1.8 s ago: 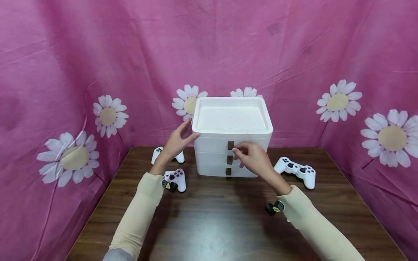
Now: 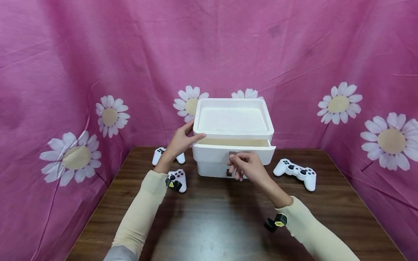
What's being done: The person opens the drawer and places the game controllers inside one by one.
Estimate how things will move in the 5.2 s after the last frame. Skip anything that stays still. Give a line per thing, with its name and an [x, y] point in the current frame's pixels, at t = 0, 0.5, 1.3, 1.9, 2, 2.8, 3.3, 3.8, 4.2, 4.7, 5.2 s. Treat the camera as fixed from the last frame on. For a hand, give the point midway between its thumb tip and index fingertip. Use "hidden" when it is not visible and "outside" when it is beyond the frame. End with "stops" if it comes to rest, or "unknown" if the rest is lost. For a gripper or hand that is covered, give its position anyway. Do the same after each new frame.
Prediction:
white drawer with brown pull tab: [233, 152] [234, 160] [235, 171] stops
right hand: [233, 162] [234, 174] [236, 190] [237, 191] [238, 191] [299, 148] [305, 152] [300, 165] [297, 171] stops

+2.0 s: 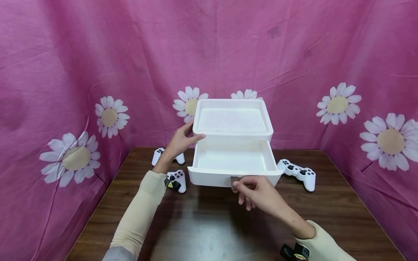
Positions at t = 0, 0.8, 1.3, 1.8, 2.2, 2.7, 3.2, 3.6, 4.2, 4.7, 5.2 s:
white game controller: [297, 172] [297, 172] [297, 172] [297, 172] [297, 172] [296, 173] [296, 173] [297, 166] [300, 154] [302, 145] [297, 142]
right hand: [238, 191] [298, 148] [304, 152] [299, 166] [297, 171] [298, 172] [298, 171] [298, 165] [301, 155] [302, 145] [294, 142]

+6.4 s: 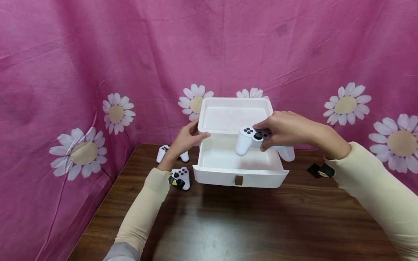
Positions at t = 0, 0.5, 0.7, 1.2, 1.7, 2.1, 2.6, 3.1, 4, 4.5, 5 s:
white game controller: [265, 140] [255, 140] [251, 142] [245, 148] [242, 152] stops
right hand: [264, 147] [257, 147] [255, 147] [247, 154] [242, 157] [242, 157] [241, 157] [243, 153] [254, 166] [247, 187] [247, 190]

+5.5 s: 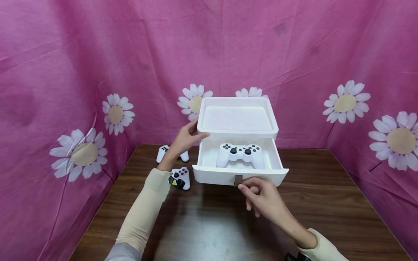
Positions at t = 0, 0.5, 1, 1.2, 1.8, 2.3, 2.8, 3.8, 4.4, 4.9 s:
white drawer with brown pull tab: [239, 170] [239, 170] [239, 169] [238, 167] [237, 156] [237, 150] [237, 145] stops
right hand: [243, 190] [238, 188] [239, 184] [237, 181] [237, 168] [237, 158] [237, 150] [236, 149] [243, 164] [238, 165]

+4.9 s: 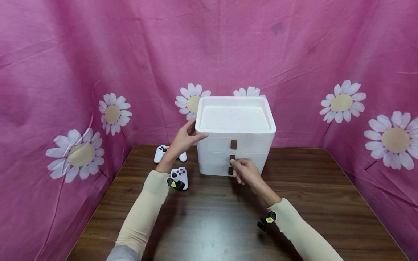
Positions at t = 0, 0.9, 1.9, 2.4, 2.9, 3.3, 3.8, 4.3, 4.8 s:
white drawer with brown pull tab: [233, 158] [232, 158] [233, 160] [233, 165] [234, 172] [234, 178] [235, 182] stops
right hand: [236, 165] [234, 164] [235, 167] [234, 177] [235, 186] [234, 194] [237, 200] [237, 202] [249, 192]

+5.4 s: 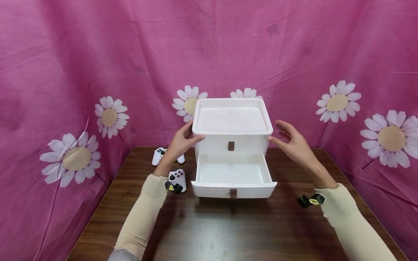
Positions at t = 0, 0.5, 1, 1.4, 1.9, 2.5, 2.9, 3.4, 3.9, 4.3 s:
white game controller: [169, 178] [169, 178] [169, 178] [169, 178] [168, 178] [168, 179] [168, 178] [165, 173] [163, 159] [172, 154]
left hand: [202, 127] [193, 136] [181, 154] [178, 169] [175, 180] [173, 181] [172, 183] [170, 176] [168, 165] [175, 159]
right hand: [278, 129] [269, 128] stops

